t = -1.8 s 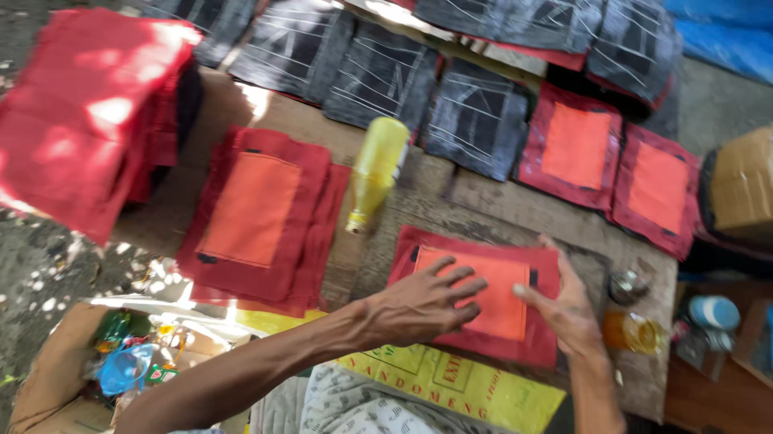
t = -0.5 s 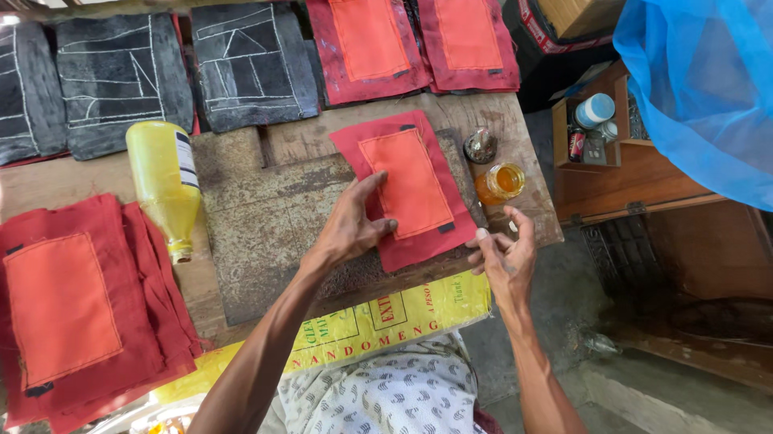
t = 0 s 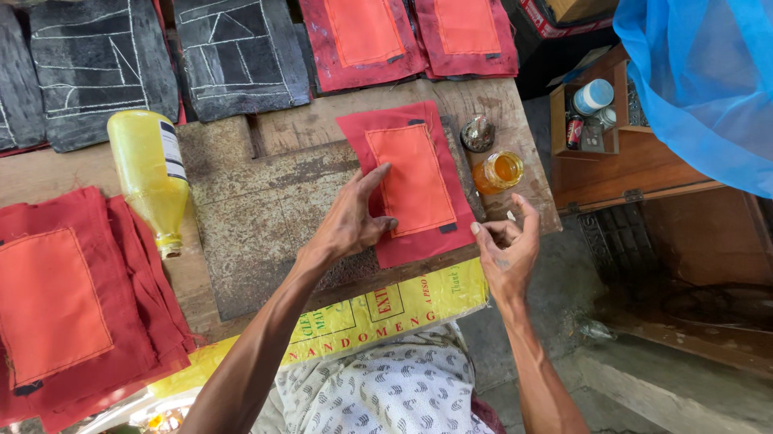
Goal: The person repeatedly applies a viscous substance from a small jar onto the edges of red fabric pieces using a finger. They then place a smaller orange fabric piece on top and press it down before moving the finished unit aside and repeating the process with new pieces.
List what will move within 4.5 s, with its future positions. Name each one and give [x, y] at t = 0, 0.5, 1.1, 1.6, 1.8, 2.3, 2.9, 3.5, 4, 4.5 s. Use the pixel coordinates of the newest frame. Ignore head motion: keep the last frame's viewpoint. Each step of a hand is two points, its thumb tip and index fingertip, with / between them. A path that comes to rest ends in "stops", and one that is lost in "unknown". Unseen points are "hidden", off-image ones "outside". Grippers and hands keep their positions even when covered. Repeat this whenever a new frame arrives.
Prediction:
left hand: [394, 225]/[383, 163] [393, 234]/[381, 161] [392, 238]/[380, 161] [389, 242]/[381, 163] [389, 243]/[377, 162] [388, 232]/[376, 160] [377, 211]/[373, 167] [373, 211]/[368, 167] [372, 209]/[369, 166] [371, 206]/[360, 161]
right hand: [475, 225]/[512, 196] [531, 206]/[528, 175] [542, 193]/[520, 164] [515, 267]/[509, 232] [471, 298]/[475, 238] [420, 312]/[412, 256] [433, 295]/[432, 233] [465, 298]/[455, 233] [465, 290]/[457, 226] [459, 284]/[446, 225]

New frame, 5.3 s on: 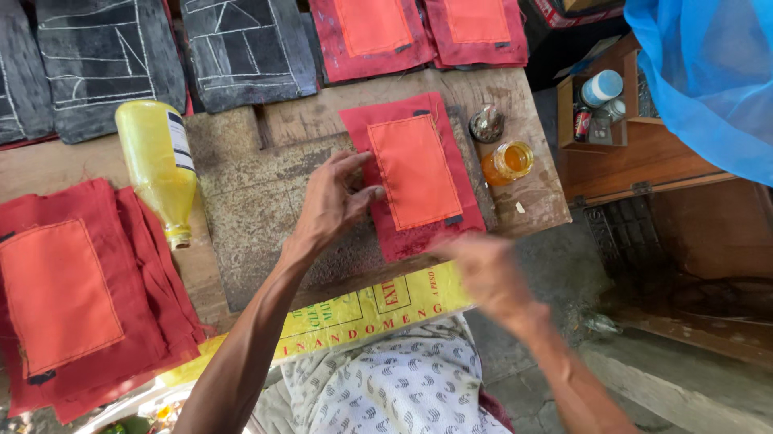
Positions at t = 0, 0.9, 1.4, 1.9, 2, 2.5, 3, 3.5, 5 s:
red fabric piece with orange patch: [414, 172] [411, 167] [412, 170] [419, 171] [421, 169] [429, 165] [377, 125] [440, 134] [391, 197]
left hand: [381, 188]/[371, 150] [389, 180]/[381, 147] [387, 182]/[380, 149] [389, 135]/[390, 118] [384, 121]/[396, 111] [395, 114]/[398, 115] [361, 125]/[392, 73] [407, 192]/[381, 94] [346, 221]/[329, 178]
right hand: [469, 245]/[447, 238] [463, 285]/[466, 227] [458, 273]/[462, 207] [427, 306]/[399, 239] [428, 304]/[402, 235] [409, 301]/[391, 241] [528, 242]/[503, 200] [553, 171]/[524, 148] [391, 311]/[389, 251]

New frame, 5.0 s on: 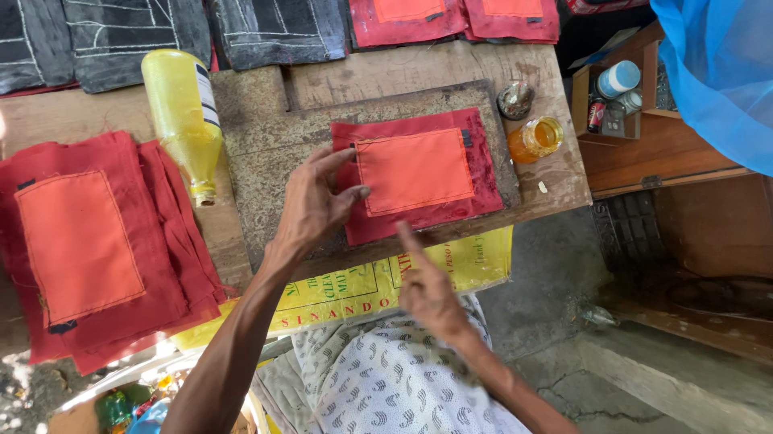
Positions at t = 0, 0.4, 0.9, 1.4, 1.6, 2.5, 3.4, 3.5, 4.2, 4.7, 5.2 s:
red fabric piece with orange patch: [414, 172] [411, 172] [412, 173] [409, 172] [412, 171] [410, 173] [409, 172] [408, 177] [411, 175] [474, 95] [443, 144]
left hand: [368, 193]/[353, 150] [347, 184]/[340, 150] [349, 184]/[343, 148] [348, 163]/[317, 105] [361, 146]/[333, 86] [395, 148]/[423, 142] [393, 153]/[421, 143] [392, 154]/[421, 143] [393, 154]/[407, 156] [459, 159]/[493, 65] [425, 197]/[417, 121]
right hand: [406, 286]/[407, 227] [422, 274]/[428, 210] [396, 285]/[388, 212] [412, 286]/[375, 226] [411, 281]/[371, 223] [581, 158]/[554, 145] [470, 260]/[466, 196] [471, 259]/[465, 194] [462, 234]/[436, 222] [565, 152]/[540, 123] [587, 174]/[561, 154]

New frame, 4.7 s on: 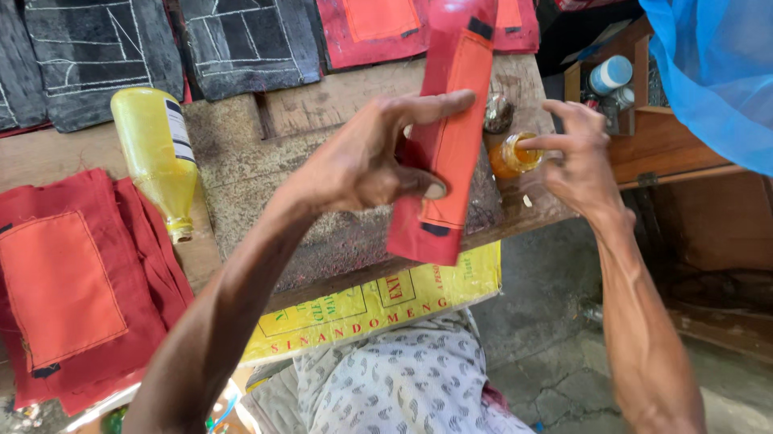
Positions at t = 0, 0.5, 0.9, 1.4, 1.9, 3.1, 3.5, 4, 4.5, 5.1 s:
red fabric piece with orange patch: [449, 133] [428, 170] [429, 164] [425, 168] [421, 168] [426, 166] [428, 168] [436, 167] [441, 116] [408, 197]
left hand: [437, 197]/[467, 103] [412, 224]/[400, 148] [406, 224]/[400, 145] [399, 204]/[396, 146] [388, 196]/[386, 149] [395, 191]/[393, 144] [410, 122]/[406, 60] [416, 102]/[424, 111] [389, 106]/[427, 81] [368, 228]/[347, 181]
right hand: [554, 173]/[527, 144] [576, 199]/[548, 179] [477, 293]/[483, 227] [442, 295]/[445, 230] [461, 278]/[463, 212] [433, 300]/[405, 234] [498, 281]/[494, 211] [453, 293]/[432, 236] [499, 298]/[482, 241] [555, 186]/[527, 163]

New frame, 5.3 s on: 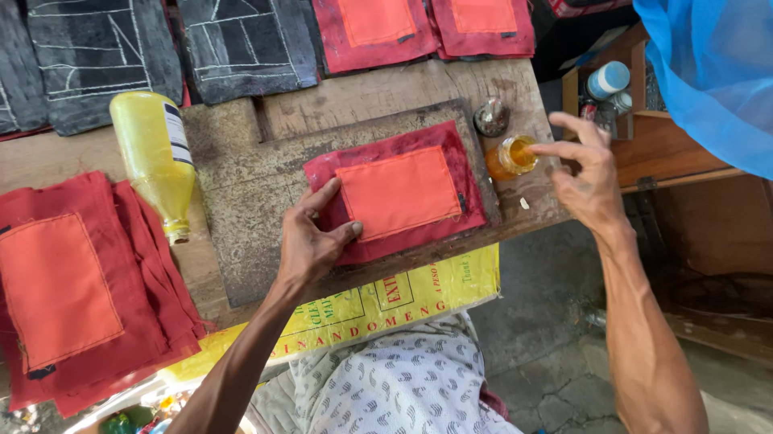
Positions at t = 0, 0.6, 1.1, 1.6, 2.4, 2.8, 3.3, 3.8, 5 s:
red fabric piece with orange patch: [397, 193] [395, 193] [400, 191] [404, 185] [412, 185] [406, 189] [407, 190] [408, 207] [285, 53]
left hand: [359, 223]/[335, 176] [358, 227]/[334, 177] [350, 231]/[335, 180] [343, 224]/[335, 183] [337, 193]/[311, 150] [337, 196]/[307, 145] [366, 184]/[360, 152] [410, 185]/[417, 183] [220, 17]/outside
right hand: [555, 173]/[527, 148] [515, 244]/[502, 206] [443, 292]/[454, 225] [439, 288]/[452, 219] [400, 319]/[370, 255] [393, 310]/[388, 238] [499, 280]/[490, 214] [566, 237]/[563, 187] [297, 30]/outside

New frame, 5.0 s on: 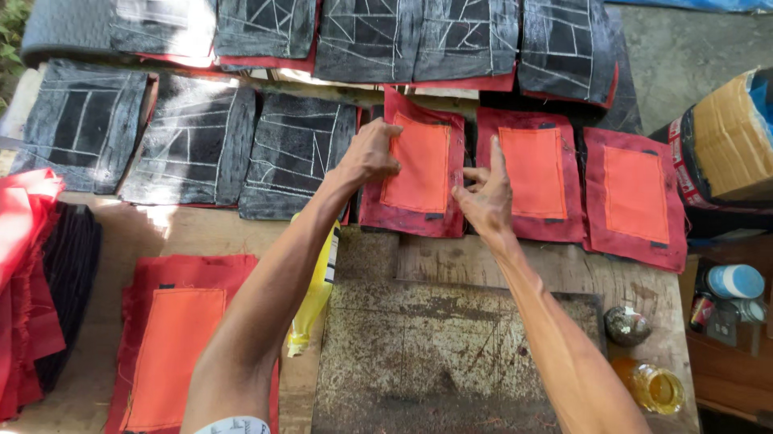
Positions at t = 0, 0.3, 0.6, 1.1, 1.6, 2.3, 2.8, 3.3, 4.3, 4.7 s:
red fabric piece with orange patch: [417, 166] [414, 162] [408, 156] [406, 146] stops
red fabric piece with orange patch: [173, 356] [173, 356] [173, 356] [173, 356] [173, 373] [447, 313] [525, 332] [557, 356] [545, 340] [542, 333]
left hand: [392, 158]/[398, 126] [387, 157]/[394, 126] [377, 119]/[376, 99] [184, 347]/[167, 340] [125, 373]/[129, 373] outside [506, 381]/[497, 338] [550, 414]/[537, 331] [534, 413]/[530, 334] [527, 415]/[524, 328]
right hand: [455, 187]/[499, 133] [461, 177]/[475, 122] [425, 196]/[428, 130] [403, 180]/[389, 123] [397, 237]/[388, 182] [485, 337]/[525, 266] [596, 418]/[687, 381] outside outside/[709, 413] outside/[612, 431]

